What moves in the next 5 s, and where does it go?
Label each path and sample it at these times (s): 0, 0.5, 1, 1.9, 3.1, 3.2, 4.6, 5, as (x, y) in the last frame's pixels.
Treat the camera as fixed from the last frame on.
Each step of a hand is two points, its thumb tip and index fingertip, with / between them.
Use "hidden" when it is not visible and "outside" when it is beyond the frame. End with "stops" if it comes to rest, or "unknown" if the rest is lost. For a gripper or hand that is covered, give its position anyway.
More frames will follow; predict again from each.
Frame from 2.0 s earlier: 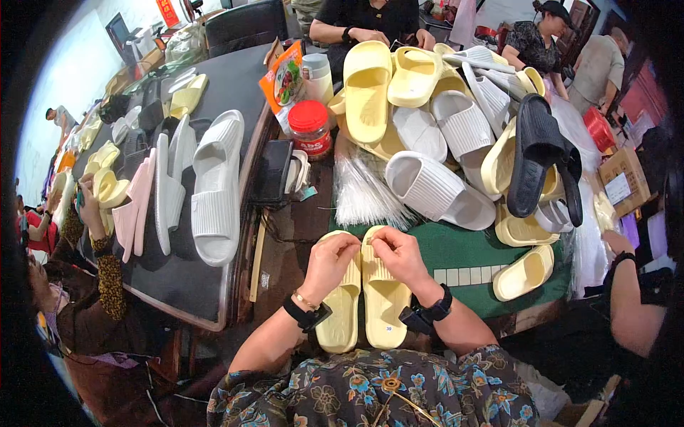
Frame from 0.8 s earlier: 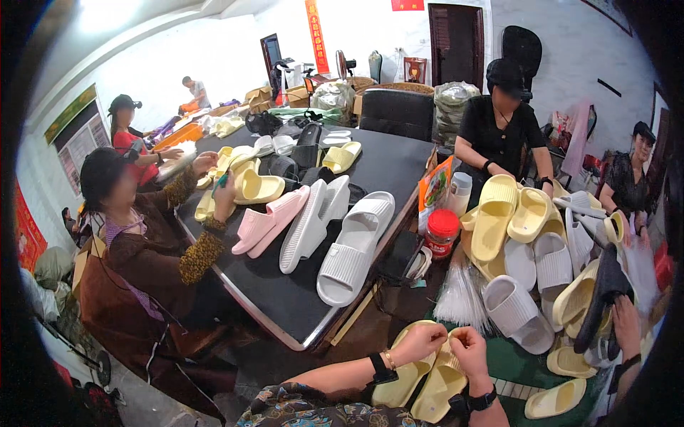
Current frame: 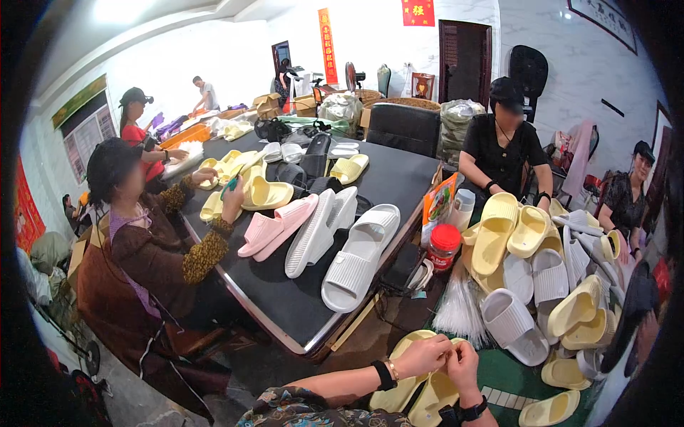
yellow slide slipper (left foot): (402, 377) (402, 377) (402, 377) (424, 375) (598, 305) stops
yellow slide slipper (right foot): (438, 391) (438, 391) (438, 391) (468, 383) (602, 336) stops
light grey ribbed slipper (right foot): (356, 263) (356, 263) (356, 263) (356, 263) (358, 238) (355, 237) (418, 344) (421, 355)
light grey ribbed slipper (left foot): (370, 242) (370, 242) (370, 242) (370, 242) (366, 248) (365, 247) (521, 350) (436, 387)
left hand: (445, 355)/(447, 348) (429, 341)/(430, 324) (256, 255)/(308, 243) (394, 378)/(400, 351) (351, 288)/(335, 253) (350, 284)/(333, 252) (378, 350)/(376, 338) (385, 384)/(381, 371)
right hand: (450, 352)/(454, 354) (484, 338)/(484, 339) (437, 388)/(443, 390) (478, 382)/(492, 360) (605, 352)/(621, 340) (605, 352)/(621, 341) (553, 365)/(561, 353) (442, 418)/(452, 395)

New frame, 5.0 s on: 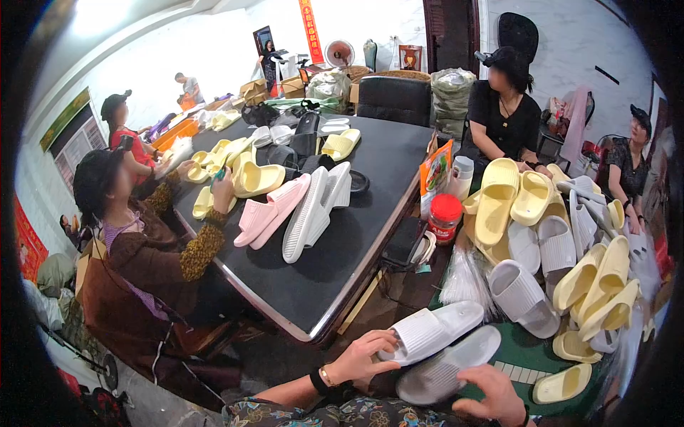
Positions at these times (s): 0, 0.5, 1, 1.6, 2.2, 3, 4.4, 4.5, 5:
light grey ribbed slipper (right foot): (432, 332) (420, 340) (430, 326) (442, 328) (457, 342) (446, 364) stops
light grey ribbed slipper (left foot): (449, 366) (448, 365) (445, 368) (434, 367) (417, 355) (408, 346) stops
left hand: (397, 365)/(392, 351) (365, 359)/(376, 358) (379, 347)/(378, 330) (395, 350)/(385, 323) (403, 314)/(412, 299) (420, 345)/(428, 314) (394, 353)/(386, 325) (397, 355)/(391, 326) (394, 359)/(390, 326)
right hand: (457, 399)/(467, 375) (435, 373)/(445, 337) (440, 357)/(438, 348) (472, 334)/(480, 319) (466, 366)/(478, 362) (473, 368)/(477, 368) (480, 318)/(482, 320) (486, 318)/(487, 320) (479, 320)/(481, 320)

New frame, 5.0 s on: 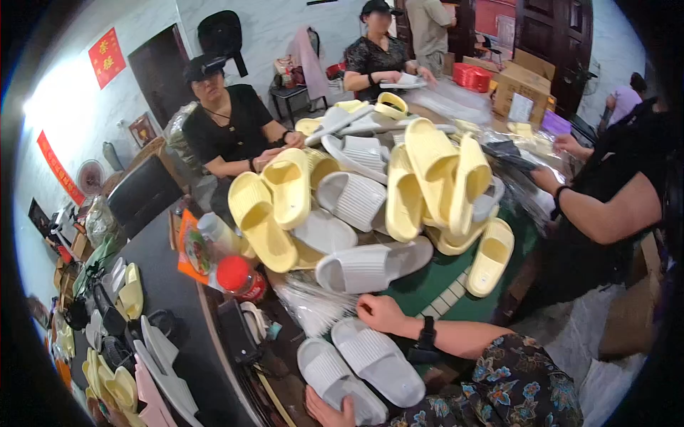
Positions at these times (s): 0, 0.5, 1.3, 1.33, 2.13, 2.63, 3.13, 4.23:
light grey ribbed slipper (left foot): (340, 382) (341, 389) (347, 396) stops
thin clear plastic tag fastener: (348, 306) hidden hidden hidden hidden (297, 406) (322, 414) (311, 377)
left hand: (347, 396)/(310, 385) (340, 403)/(314, 392) (403, 391)/(400, 381) (405, 391)/(402, 383) (349, 423)/(353, 408) (328, 414)/(340, 413) (346, 420)/(356, 414) (318, 384)/(315, 386)
right hand: (358, 308)/(360, 305) (376, 314)/(378, 313) (425, 385)/(416, 383) (422, 383)/(412, 382) (379, 351)/(379, 347) (404, 397)/(401, 393) (424, 402)/(426, 397) (388, 378)/(371, 370)

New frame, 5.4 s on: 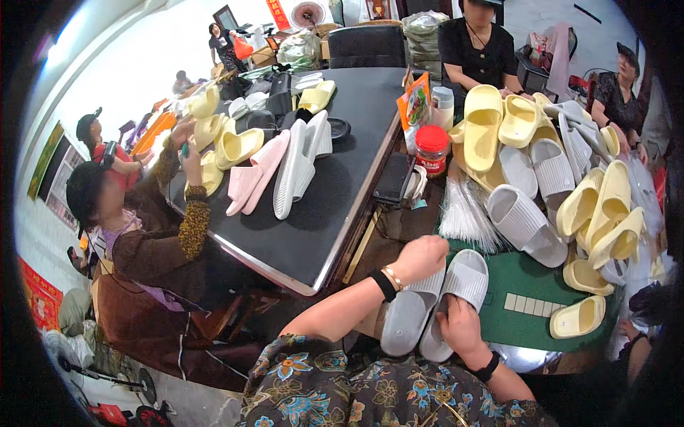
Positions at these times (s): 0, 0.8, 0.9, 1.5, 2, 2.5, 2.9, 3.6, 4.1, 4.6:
left hand: (442, 256)/(438, 255) (462, 271)/(463, 270) (462, 268)/(465, 265) (466, 277)/(465, 276) (466, 279)/(468, 276) (457, 266)/(456, 267) (465, 262)/(461, 264) (479, 272)/(476, 270) (474, 250)/(472, 250) (459, 264)/(458, 264)
right hand: (439, 315)/(449, 296) (428, 312)/(443, 302) (429, 308)/(443, 298) (426, 314)/(444, 305) (429, 310)/(446, 305) (420, 308)/(440, 307) (420, 308)/(438, 307) (427, 309)/(448, 309) (445, 309)/(448, 300) (485, 392)/(475, 390)

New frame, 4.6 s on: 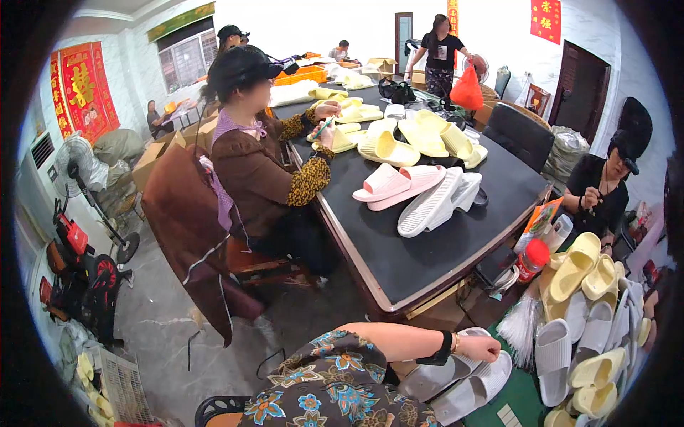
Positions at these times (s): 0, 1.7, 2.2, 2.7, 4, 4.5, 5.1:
left hand: (493, 360)/(491, 360) (489, 361)/(488, 360) (489, 361)/(487, 360) (489, 361)/(488, 360) (483, 350)/(480, 352) (483, 354)/(483, 354) (485, 349)/(485, 346)

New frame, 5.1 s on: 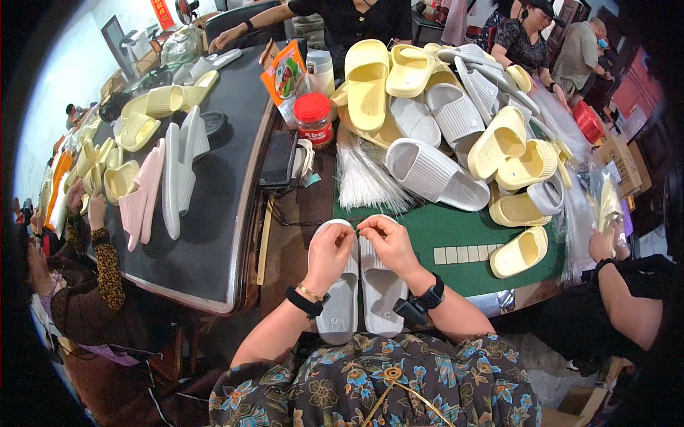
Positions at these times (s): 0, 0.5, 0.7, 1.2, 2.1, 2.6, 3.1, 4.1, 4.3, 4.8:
thin clear plastic tag fastener: (356, 231) (344, 226) (344, 227) (343, 226) (341, 226) (341, 227) (350, 235) (370, 224) (368, 225) hidden
left hand: (351, 235)/(349, 233) (339, 238)/(338, 237) (337, 237)/(337, 235) (335, 238)/(333, 236) (338, 235)/(334, 234) (335, 234)/(332, 235) (351, 240)/(350, 236) (365, 230)/(362, 226) (367, 235)/(365, 231) (333, 241)/(329, 233)
right hand: (367, 229)/(363, 228) (349, 233)/(347, 229) (351, 233)/(350, 229) (348, 235)/(348, 233) (346, 233)/(349, 234) (347, 232)/(349, 233) (358, 237)/(359, 236) (375, 222)/(379, 228) (374, 226)/(379, 233) (398, 215)/(400, 219)

